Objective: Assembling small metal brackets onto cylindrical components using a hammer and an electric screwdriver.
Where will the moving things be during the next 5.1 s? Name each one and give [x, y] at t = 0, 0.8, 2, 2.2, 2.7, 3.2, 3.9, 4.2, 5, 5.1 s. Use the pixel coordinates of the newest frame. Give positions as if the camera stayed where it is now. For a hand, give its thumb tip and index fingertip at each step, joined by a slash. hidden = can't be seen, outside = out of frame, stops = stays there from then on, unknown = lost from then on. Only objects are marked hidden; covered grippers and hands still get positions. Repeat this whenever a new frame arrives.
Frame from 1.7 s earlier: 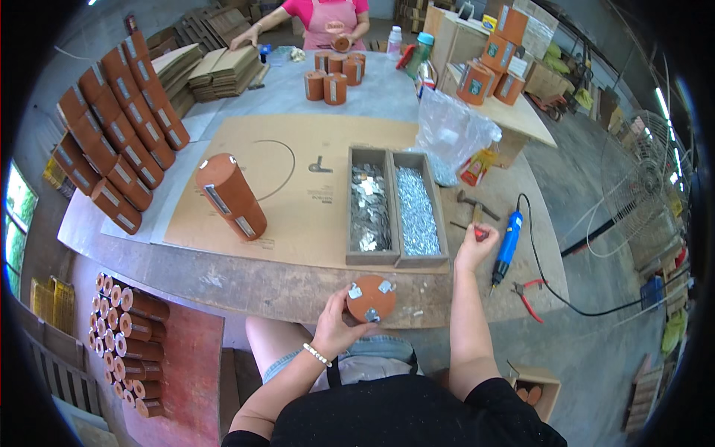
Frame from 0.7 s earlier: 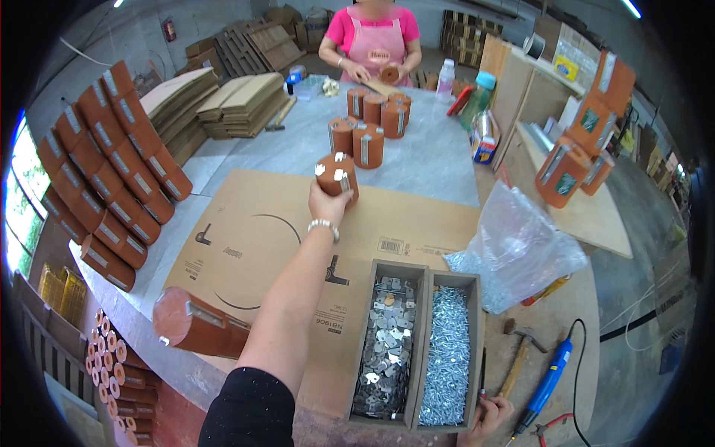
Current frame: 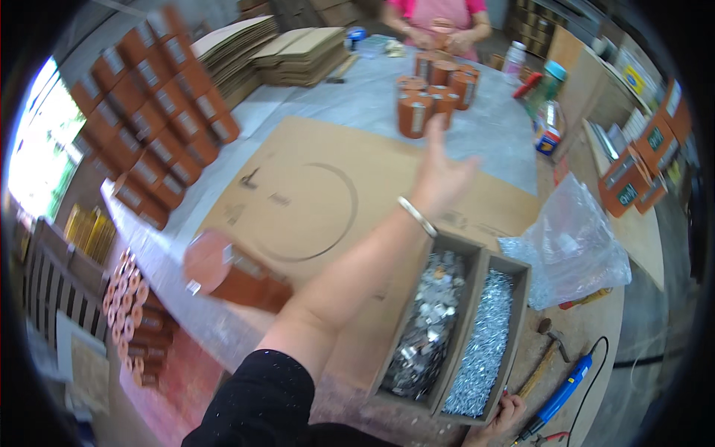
brown cylinder with metal strips: [223, 268] [220, 276] [384, 438] stops
blue electric screwdriver: [559, 397] [558, 395] hidden hidden hidden hidden outside outside hidden hidden
thin red-handled screwdriver: [507, 388] [502, 403] stops
left hand: [470, 161]/[432, 115] [223, 291]/[189, 238] [467, 391]/[482, 375] [468, 369]/[476, 360] [480, 389]/[480, 383] outside outside outside outside outside
right hand: [497, 401]/[500, 399] [538, 425]/[546, 422] unknown

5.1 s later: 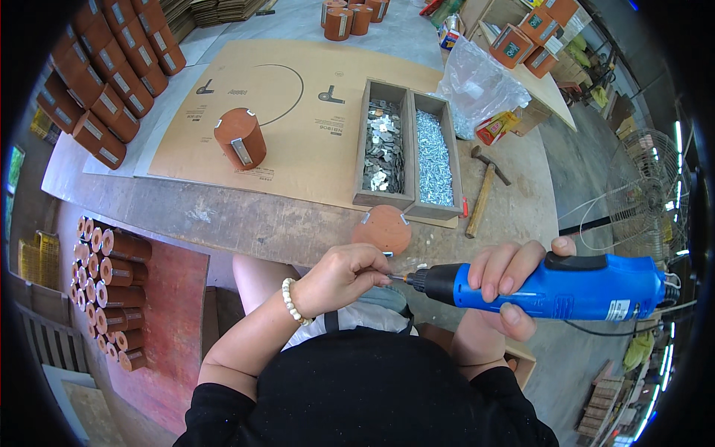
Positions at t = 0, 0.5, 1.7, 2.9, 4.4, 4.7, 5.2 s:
blue electric screwdriver: [545, 287] [553, 273] [563, 263] [522, 249] [524, 257] [518, 262] [510, 246]
small silver screw: [393, 276] [407, 272] [439, 240] [393, 246] [393, 249] [391, 257] [382, 234]
left hand: [385, 280]/[383, 275] [401, 278]/[398, 270] [380, 166]/[379, 163] [377, 264]/[384, 244] [388, 264]/[391, 253] [388, 271]/[390, 264] [384, 269]/[383, 245]
right hand: [506, 312]/[570, 228] [518, 303]/[567, 228] [564, 273]/[598, 224] [498, 253]/[547, 196] [501, 263]/[559, 199] [468, 274]/[535, 201] [464, 253]/[526, 187]

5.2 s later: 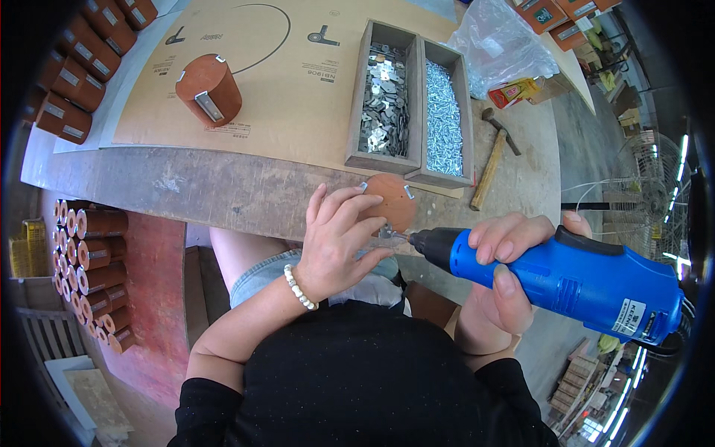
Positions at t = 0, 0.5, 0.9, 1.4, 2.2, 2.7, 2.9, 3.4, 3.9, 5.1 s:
brown cylinder with metal strips: [389, 202] [389, 201] [389, 202] [387, 201] [385, 202] [384, 203] [382, 202] [379, 203] [378, 204] [414, 217]
blue electric screwdriver: [553, 276] [549, 271] [545, 275] [540, 280] [541, 269] [537, 265] [531, 263] [527, 248] [520, 251] [576, 271]
left hand: [381, 249]/[382, 224] [379, 244]/[383, 224] [379, 244]/[382, 224] [380, 246]/[383, 224] [388, 244]/[388, 224] [387, 245]/[386, 221] [387, 245]/[385, 222] [389, 246]/[387, 224] [388, 247]/[386, 224] [432, 245]/[435, 238]
right hand: [498, 275]/[581, 201] [478, 262]/[570, 199] [474, 264]/[567, 201] [459, 268]/[556, 203] [454, 255]/[536, 192] [452, 258]/[534, 195] [446, 256]/[528, 192] [438, 243]/[511, 176] [424, 244]/[494, 171] [589, 283]/[613, 228]

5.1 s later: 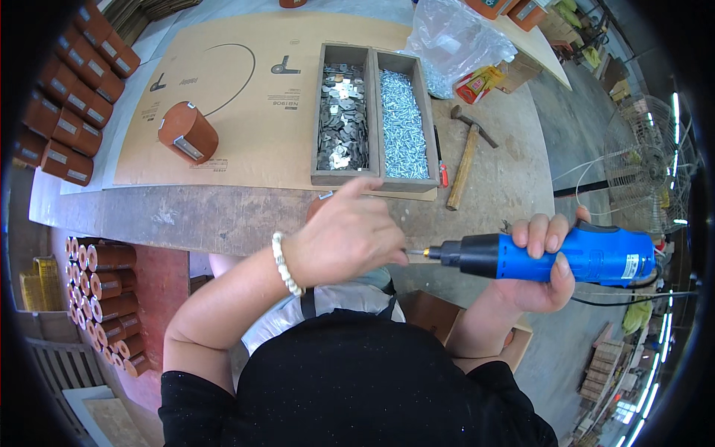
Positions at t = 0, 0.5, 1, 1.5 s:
blue electric screwdriver: [547, 256] [568, 267] [567, 261] [554, 270]
small silver screw: hidden hidden [403, 158] [370, 235]
left hand: [391, 249]/[391, 241] [402, 156]/[406, 146] [408, 164]/[406, 160] [369, 238]/[379, 220]
right hand: [564, 266]/[588, 200] [578, 276]/[599, 220] [582, 268]/[603, 215] [568, 285]/[598, 206]

